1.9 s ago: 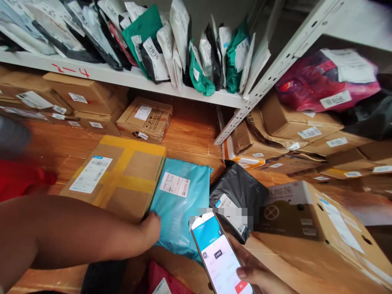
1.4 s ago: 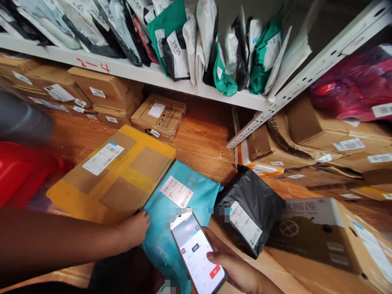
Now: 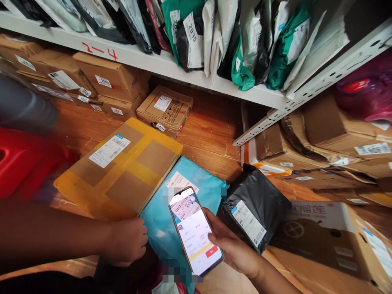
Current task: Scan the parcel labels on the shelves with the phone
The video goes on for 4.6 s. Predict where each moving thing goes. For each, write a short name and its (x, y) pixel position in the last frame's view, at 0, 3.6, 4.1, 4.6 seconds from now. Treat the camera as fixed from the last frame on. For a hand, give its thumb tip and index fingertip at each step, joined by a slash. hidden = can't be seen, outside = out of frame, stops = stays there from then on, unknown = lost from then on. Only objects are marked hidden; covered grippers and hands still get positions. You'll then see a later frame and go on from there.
smartphone: (195, 233) (64, 201) (80, 196) (155, 165)
right hand: (209, 239)/(192, 209) (54, 198)/(100, 180) (61, 215)/(101, 180) (141, 173)/(167, 156)

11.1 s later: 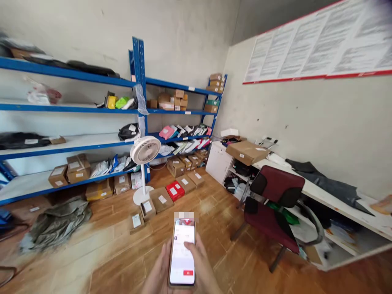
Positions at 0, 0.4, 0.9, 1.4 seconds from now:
smartphone: (183, 251) (193, 211) (194, 169) (205, 159)
left hand: (167, 241)/(179, 239) (181, 202)/(188, 208) (188, 164)/(194, 170) (201, 155)/(204, 160)
right hand: (184, 240)/(184, 233) (192, 206)/(193, 202) (197, 168)/(195, 163) (206, 157)/(206, 156)

